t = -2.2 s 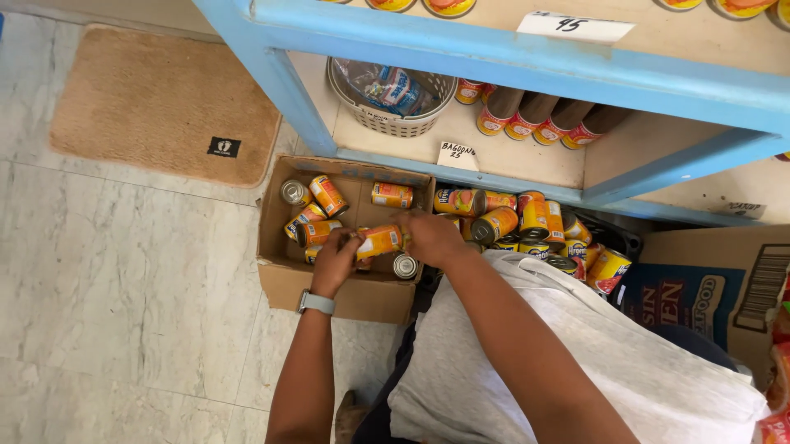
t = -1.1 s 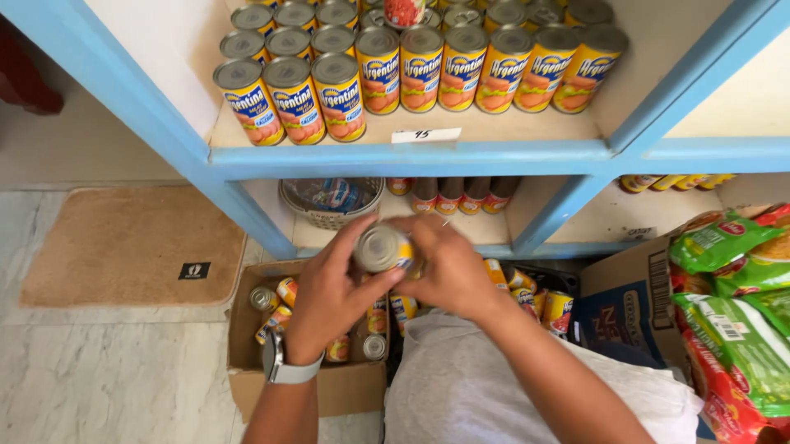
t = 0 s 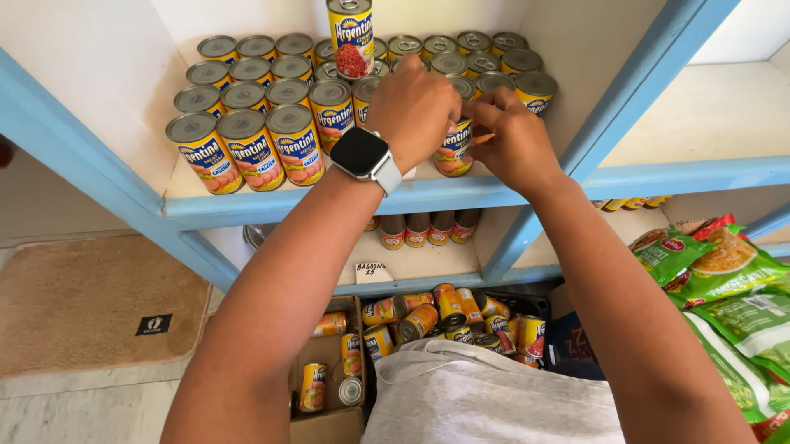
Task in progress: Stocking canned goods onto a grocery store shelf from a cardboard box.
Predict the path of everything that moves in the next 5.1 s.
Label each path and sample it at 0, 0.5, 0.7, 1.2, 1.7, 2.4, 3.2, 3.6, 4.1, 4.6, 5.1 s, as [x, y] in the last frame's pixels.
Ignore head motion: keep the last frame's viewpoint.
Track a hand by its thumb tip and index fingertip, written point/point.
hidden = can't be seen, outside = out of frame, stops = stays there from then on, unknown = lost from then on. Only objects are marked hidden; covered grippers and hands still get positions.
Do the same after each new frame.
yellow Argentina meat loaf can: [454, 132] [384, 134] [363, 136] [338, 146] [338, 147] [337, 129] stops
yellow Argentina meat loaf can: [312, 386] [312, 386] [312, 386] [312, 386] [312, 386] [312, 386] [328, 353] [337, 350] [340, 327] [474, 157] [470, 106]
left hand: [446, 122]/[448, 122] [376, 119]/[380, 118] [352, 118]/[359, 120] [331, 123]/[339, 120] [328, 123]/[331, 126] [309, 245]/[316, 236] [338, 371]/[318, 351] [345, 358]/[335, 342] [351, 344]/[333, 304] [476, 195]/[453, 127] [467, 152]/[453, 101]
right hand: [467, 153]/[459, 110] [398, 147]/[389, 113] [375, 154]/[367, 118] [354, 156]/[346, 119] [356, 148]/[347, 118] [329, 240]/[329, 220] [354, 364]/[344, 339] [361, 350]/[347, 327] [349, 329]/[340, 298] [478, 172]/[487, 117] [467, 121]/[476, 77]

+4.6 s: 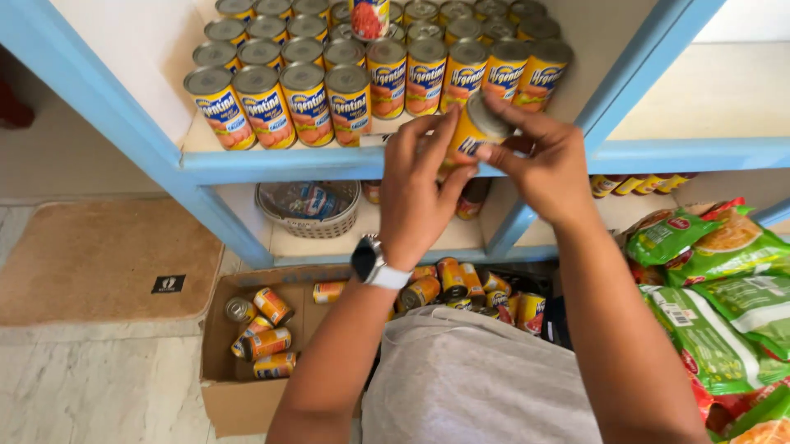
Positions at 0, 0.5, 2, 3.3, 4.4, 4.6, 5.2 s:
yellow Argentina meat loaf can: [475, 133] [475, 88] [395, 93] [385, 97] stops
yellow Argentina meat loaf can: [268, 343] [268, 343] [268, 343] [268, 343] [293, 331] [307, 315] [341, 275]
left hand: [476, 173]/[456, 104] [470, 134]/[459, 82] [358, 168]/[351, 134] [368, 195]/[353, 148] [292, 333]/[271, 330] [281, 318]/[302, 322] [321, 296]/[334, 285]
right hand: [480, 152]/[491, 97] [472, 104]/[483, 60] [405, 115]/[401, 65] [414, 117]/[426, 73] [343, 337]/[327, 322] [325, 321]/[327, 279] [344, 277]/[348, 244]

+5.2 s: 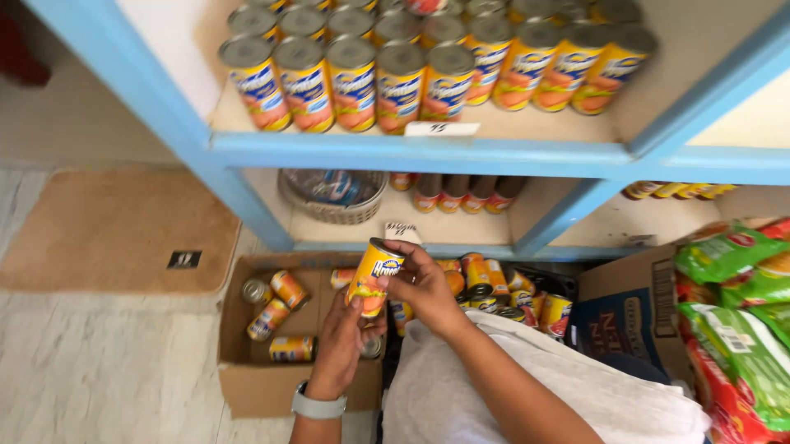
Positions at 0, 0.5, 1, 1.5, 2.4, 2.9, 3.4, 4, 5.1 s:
yellow Argentina meat loaf can: [375, 276] [548, 152] [580, 83] [558, 89] [513, 89] [508, 87] [498, 92] stops
left hand: [354, 298]/[366, 286] [507, 201]/[491, 139] [546, 161]/[542, 106] [549, 182]/[541, 127] [541, 181]/[534, 146] [540, 184]/[536, 148] [540, 188]/[539, 148] [334, 317]/[317, 291] [351, 286]/[331, 284]
right hand: [383, 281]/[386, 245] [526, 182]/[564, 117] [549, 110]/[578, 53] [541, 128]/[563, 60] [507, 124]/[526, 62] [505, 122]/[522, 59] [528, 116]/[561, 63] [335, 283]/[330, 276] [393, 258]/[399, 245]

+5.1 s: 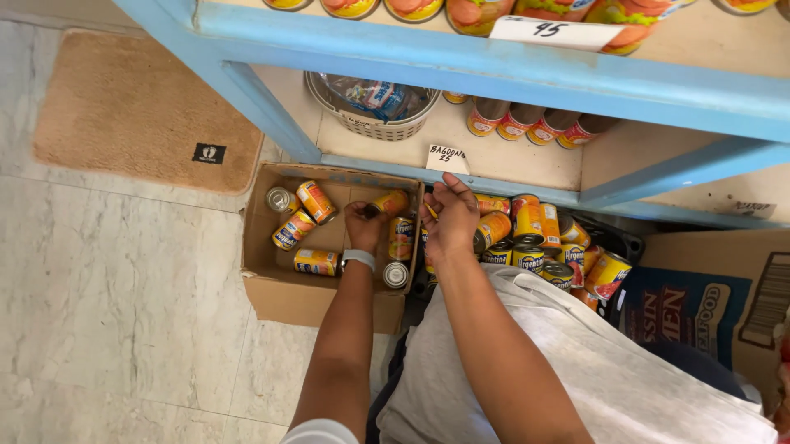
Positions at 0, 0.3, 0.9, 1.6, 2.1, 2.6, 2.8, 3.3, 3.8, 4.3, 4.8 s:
yellow Argentina meat loaf can: [389, 205] [382, 208] [437, 191] outside outside outside outside outside outside outside outside
yellow Argentina meat loaf can: [400, 238] [400, 238] [400, 238] [400, 238] [400, 238] [400, 238] [400, 238] [400, 238] [400, 238] [407, 230] [412, 224]
left hand: [385, 210]/[364, 204] [368, 214]/[359, 205] [438, 234]/[416, 195] outside [713, 109]/[767, 7] [703, 112]/[755, 12] [698, 114]/[755, 10] [692, 119]/[752, 12] [688, 121]/[746, 16] [597, 145]/[634, 84] [420, 235]/[401, 215]
right hand: [439, 192]/[447, 177] [414, 212]/[422, 179] [443, 224]/[449, 173] outside outside outside outside outside outside [654, 101]/[722, 66] [420, 250]/[409, 229]

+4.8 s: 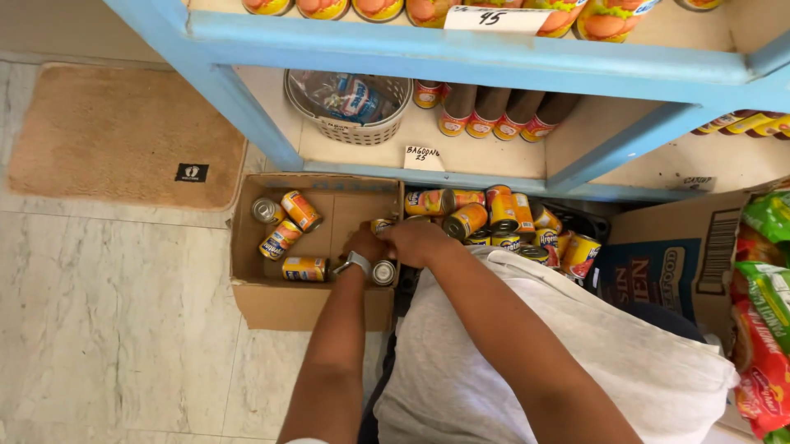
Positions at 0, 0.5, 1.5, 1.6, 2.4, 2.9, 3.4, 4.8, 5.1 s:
yellow Argentina meat loaf can: [381, 229] [368, 227] [635, 94] [725, 47] outside outside outside outside outside
left hand: [390, 240]/[371, 222] [373, 234]/[374, 238] [614, 154]/[609, 62] [673, 121]/outside [679, 57]/[716, 19] [668, 75]/[702, 26] [661, 74]/[696, 18] [659, 61]/[686, 3] [656, 62]/[692, 0]
right hand: [387, 252]/[375, 233] [387, 241]/[380, 216] [607, 118]/[640, 51] [699, 65]/outside outside outside outside outside outside

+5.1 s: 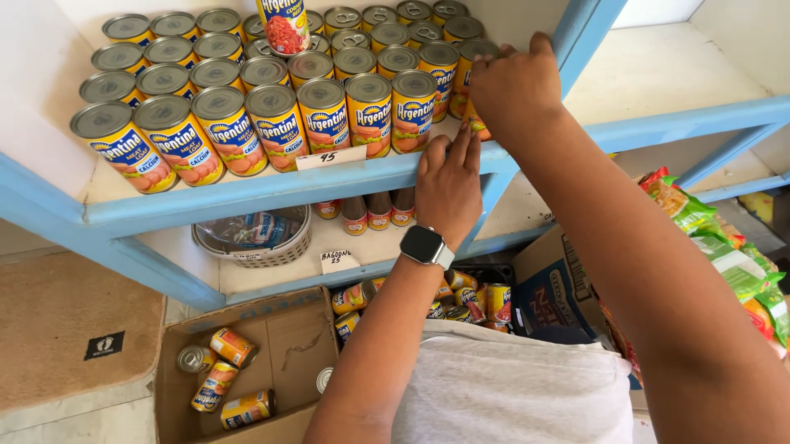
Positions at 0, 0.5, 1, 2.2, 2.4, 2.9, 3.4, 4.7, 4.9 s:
yellow Argentina meat loaf can: [480, 116] [499, 103] stops
yellow Argentina meat loaf can: [326, 380] [326, 380] [332, 372] [308, 354] [315, 346] [426, 261] [558, 111] [521, 110] [521, 113]
left hand: [470, 171]/[473, 133] [341, 279]/[343, 264] [339, 383]/[331, 356] [323, 353]/[295, 343] [329, 349]/[292, 329] [418, 275]/[382, 201] [493, 120]/[514, 31] [468, 79]/[470, 64] [472, 78]/[462, 62]
right hand: [491, 85]/[491, 66] [377, 282]/[348, 249] [339, 363]/[328, 344] [333, 355]/[318, 337] [335, 356]/[307, 326] [417, 289]/[397, 244] [502, 126]/[492, 75] [521, 100]/[497, 55] [524, 99]/[503, 56]

